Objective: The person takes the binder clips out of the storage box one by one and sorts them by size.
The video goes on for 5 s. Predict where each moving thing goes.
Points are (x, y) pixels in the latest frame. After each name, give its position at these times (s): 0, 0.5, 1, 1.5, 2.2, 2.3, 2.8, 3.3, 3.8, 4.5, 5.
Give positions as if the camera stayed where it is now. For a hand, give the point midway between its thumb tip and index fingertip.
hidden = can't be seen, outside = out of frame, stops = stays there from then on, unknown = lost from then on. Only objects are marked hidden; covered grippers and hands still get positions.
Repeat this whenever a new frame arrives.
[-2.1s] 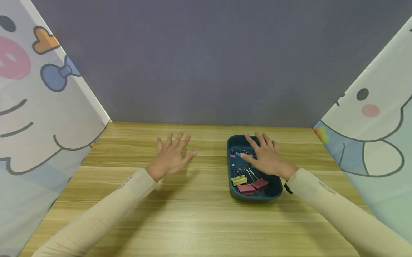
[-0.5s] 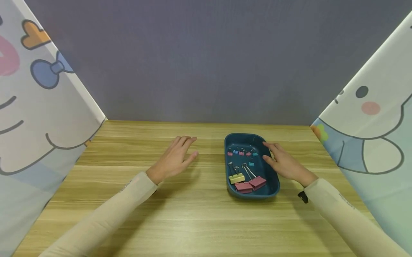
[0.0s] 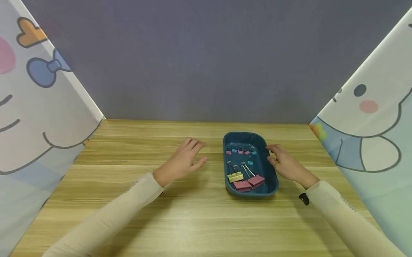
large yellow binder clip: (235, 176) (235, 176) (235, 176) (235, 176) (240, 176) (239, 176) (240, 176) (240, 177) (242, 175) (240, 163) (234, 157)
left hand: (206, 153) (225, 166) (239, 177) (240, 182) (238, 186) (238, 185) (235, 182) (236, 182) (237, 180) (236, 167) (231, 161)

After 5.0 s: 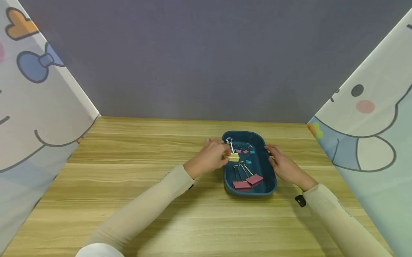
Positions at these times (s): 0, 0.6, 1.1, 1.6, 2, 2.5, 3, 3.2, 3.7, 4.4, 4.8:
large yellow binder clip: (233, 157) (219, 153) (210, 154) (211, 153) (210, 153) (210, 152) (209, 152) (207, 152) (202, 152) (197, 152) (196, 152)
left hand: (230, 160) (215, 157) (206, 157) (207, 155) (206, 154) (207, 153) (205, 153) (203, 153) (197, 154) (192, 153) (191, 153)

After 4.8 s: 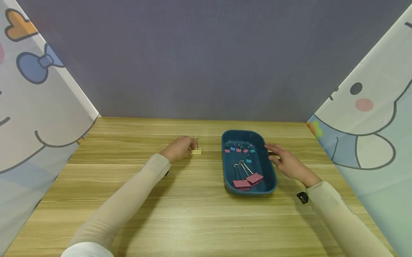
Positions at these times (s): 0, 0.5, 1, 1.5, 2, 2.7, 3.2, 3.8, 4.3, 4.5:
left hand: (191, 152) (195, 148) (207, 146) (220, 149) (232, 156) (243, 168) (243, 180) (243, 186) stops

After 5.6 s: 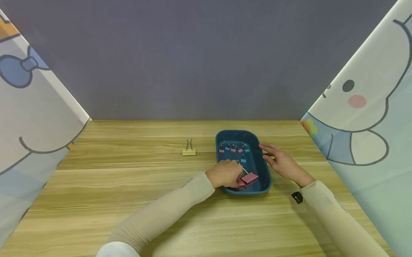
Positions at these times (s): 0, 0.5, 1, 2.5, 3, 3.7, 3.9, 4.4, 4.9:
large pink binder clip: (241, 184) (241, 180) (236, 170) (184, 155) (174, 155) stops
left hand: (238, 188) (238, 183) (236, 174) (182, 159) (171, 157) (172, 155) stops

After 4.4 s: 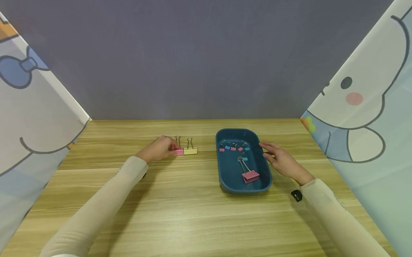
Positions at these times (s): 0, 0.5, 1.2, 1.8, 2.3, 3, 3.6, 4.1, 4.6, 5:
left hand: (176, 154) (174, 152) (178, 149) (192, 149) (204, 152) (226, 158) (242, 169) (248, 174) (251, 175) (252, 178)

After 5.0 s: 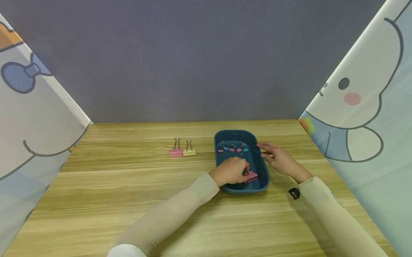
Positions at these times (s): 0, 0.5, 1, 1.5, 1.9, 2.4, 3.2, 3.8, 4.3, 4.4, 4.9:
large pink binder clip: (250, 176) (250, 176) (250, 178) (248, 171) (245, 165) (235, 159) (205, 152) (179, 151) (164, 155) (162, 155) (159, 156)
left hand: (250, 179) (248, 183) (246, 185) (245, 177) (242, 170) (231, 163) (200, 155) (173, 155) (157, 160) stops

